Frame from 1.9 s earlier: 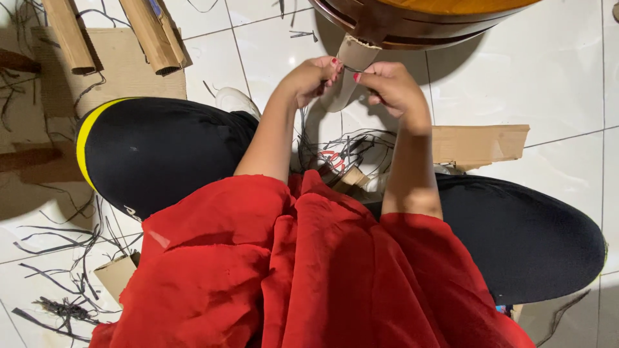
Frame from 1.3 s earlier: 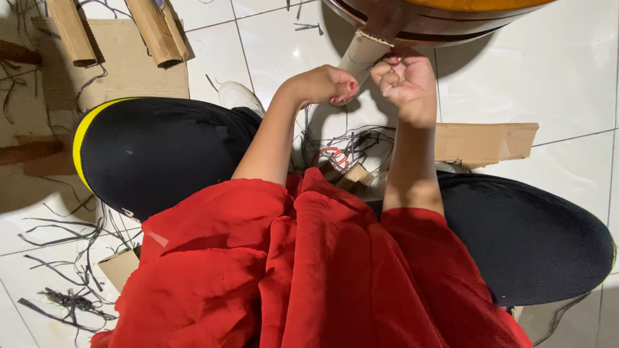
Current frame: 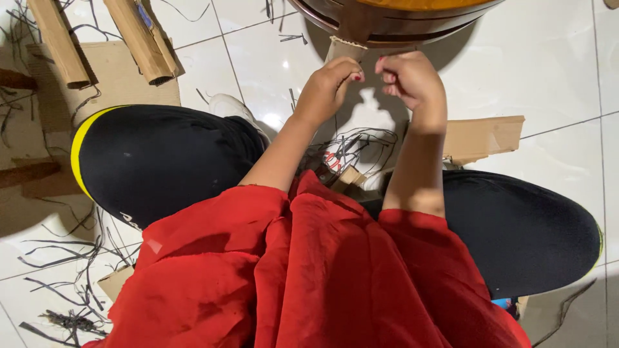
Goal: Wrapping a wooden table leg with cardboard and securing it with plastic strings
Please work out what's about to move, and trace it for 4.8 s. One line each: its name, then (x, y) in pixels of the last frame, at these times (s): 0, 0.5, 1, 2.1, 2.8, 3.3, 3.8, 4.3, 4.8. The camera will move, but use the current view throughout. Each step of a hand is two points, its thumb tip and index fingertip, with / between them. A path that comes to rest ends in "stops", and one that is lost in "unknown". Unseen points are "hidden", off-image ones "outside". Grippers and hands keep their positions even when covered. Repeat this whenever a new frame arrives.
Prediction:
black plastic string: (368, 73) (363, 68) (346, 77) (338, 66) (344, 71) (346, 69) (348, 74) (339, 67) (339, 67)
left hand: (354, 77)/(358, 78) (358, 75)/(365, 66) (353, 75)/(358, 63) (344, 80)/(340, 62) (341, 73)/(327, 67) (327, 78)/(333, 80) (304, 76)/(299, 65) (320, 101)/(320, 63) (322, 102)/(326, 64)
right hand: (383, 63)/(378, 71) (379, 64)/(367, 67) (364, 67)/(367, 57) (363, 74)/(353, 68) (357, 81)/(349, 78) (378, 62)/(384, 61) (387, 60)/(384, 54) (363, 130)/(361, 125) (357, 128)/(357, 131)

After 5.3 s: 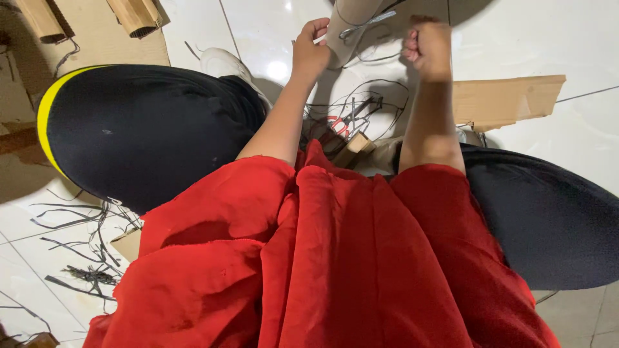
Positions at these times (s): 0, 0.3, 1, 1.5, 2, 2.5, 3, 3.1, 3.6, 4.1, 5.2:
knotted black plastic string: (387, 57) (395, 39) (395, 51) stops
black plastic string: hidden hidden (302, 73) (316, 69) (313, 68) (330, 78) (320, 60) (318, 50) (320, 53) (323, 29) (347, 59)
left hand: (322, 51)/(328, 22) (319, 47)/(329, 22) (302, 47)/(298, 37) (322, 107)/(329, 104) (324, 93)/(311, 83) (327, 104)/(350, 88) (316, 67)/(320, 59) (313, 29)/(316, 23) outside (293, 32)/(290, 12) (345, 58)/(343, 53)
right hand: (414, 29)/(413, 32) (448, 25)/(436, 3) (440, 33)/(460, 21) (368, 77)/(367, 75) (354, 88)/(351, 83) (347, 79)/(346, 77) (428, 9)/(424, 9) (430, 12)/(436, 8) outside (373, 44)/(370, 40) (342, 76)/(347, 80)

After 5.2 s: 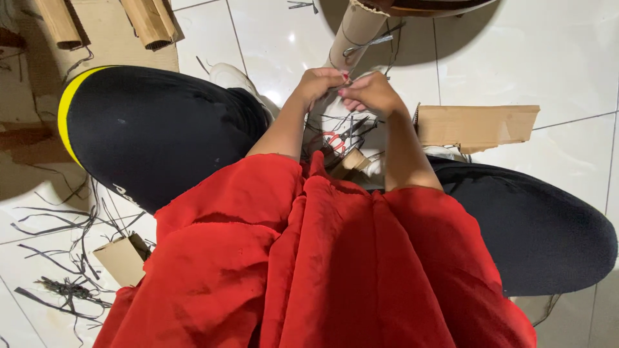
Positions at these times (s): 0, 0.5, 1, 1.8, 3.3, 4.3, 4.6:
left hand: (343, 79)/(341, 76) (345, 83)/(344, 80) (346, 87)/(346, 82) (339, 86)/(345, 83) (327, 73)/(333, 72) (340, 80)/(345, 77) (345, 81)/(343, 76)
right hand: (341, 94)/(345, 98) (348, 78)/(351, 75) (354, 78)/(351, 86) (381, 62)/(377, 77) (388, 45)/(388, 42) (356, 74)/(354, 75) (358, 79)/(360, 77)

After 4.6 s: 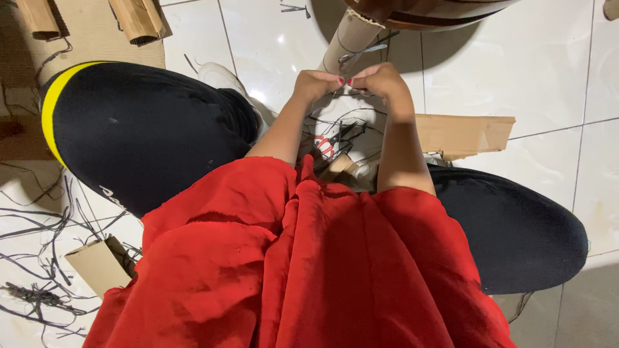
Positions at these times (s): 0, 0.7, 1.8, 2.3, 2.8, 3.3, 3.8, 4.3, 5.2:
black plastic string: hidden hidden hidden hidden hidden hidden (307, 96) (314, 121) (314, 88)
long looped black plastic string: hidden hidden hidden hidden hidden hidden (376, 116) (376, 116) (363, 124)
left hand: (340, 85)/(338, 81) (339, 81)/(334, 76) (334, 82)/(332, 83) (336, 90)/(341, 78) (322, 87)/(327, 85) (318, 88)/(324, 86) (301, 94)/(307, 93) (310, 114)/(318, 115) (271, 72)/(267, 66)
right hand: (353, 84)/(354, 83) (338, 87)/(343, 85) (348, 79)/(345, 81) (347, 79)/(342, 84) (357, 76)/(355, 79) (373, 73)/(369, 71) (359, 114)/(357, 112) (339, 150)/(319, 126) (347, 105)/(348, 103)

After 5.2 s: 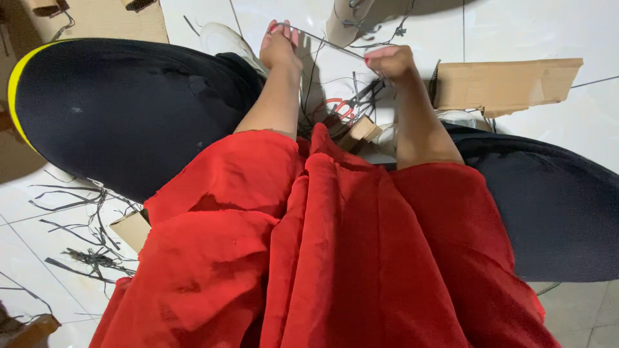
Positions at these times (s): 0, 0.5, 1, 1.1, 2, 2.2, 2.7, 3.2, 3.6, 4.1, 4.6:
black plastic string: (329, 43) (335, 39) (296, 54) (325, 65) outside outside (328, 19) (320, 30) (327, 53) (343, 69) (344, 67)
long looped black plastic string: (385, 82) (413, 74) (440, 45) (441, 44) (446, 27) stops
left hand: (278, 28)/(274, 21) (264, 31)/(261, 20) (275, 32)/(274, 23) (298, 29)/(298, 18) outside outside (308, 40)/(314, 31) (310, 49)/(309, 51) (315, 51)/(312, 62) (329, 70)/(327, 69) (339, 67)/(340, 68)
right hand: (369, 59)/(370, 56) (417, 36)/(423, 32) (474, 16)/(484, 6) (410, 38)/(421, 18) outside outside (377, 54)/(371, 51) (368, 45)/(363, 51) (364, 79)/(358, 74) (340, 99)/(334, 99) (346, 84)/(343, 80)

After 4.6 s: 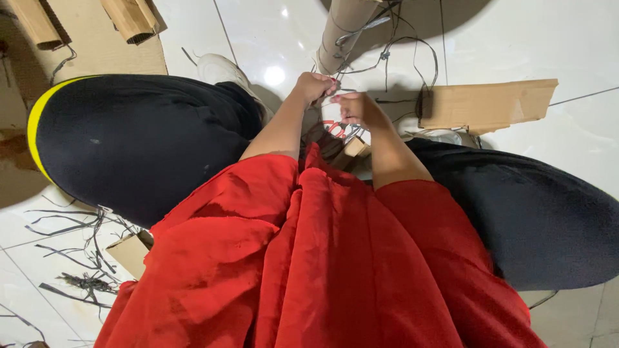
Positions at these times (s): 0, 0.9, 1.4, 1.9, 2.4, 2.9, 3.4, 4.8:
black plastic string: (337, 83) (325, 76) (331, 78) (335, 83) (332, 75) (318, 81) (329, 78) (337, 78)
left hand: (332, 83)/(332, 84) (333, 91)/(333, 96) (333, 92)/(333, 96) (336, 92)/(334, 95) (305, 71)/(314, 79) (302, 61)/(307, 62) (307, 66)/(310, 66) (337, 75)/(331, 75)
right hand: (338, 99)/(336, 95) (335, 80)/(336, 77) (337, 84)/(344, 74) (344, 83)/(339, 79) (357, 98)/(361, 96) (345, 76)/(344, 94) (345, 80)/(347, 75) (345, 104)/(330, 85)

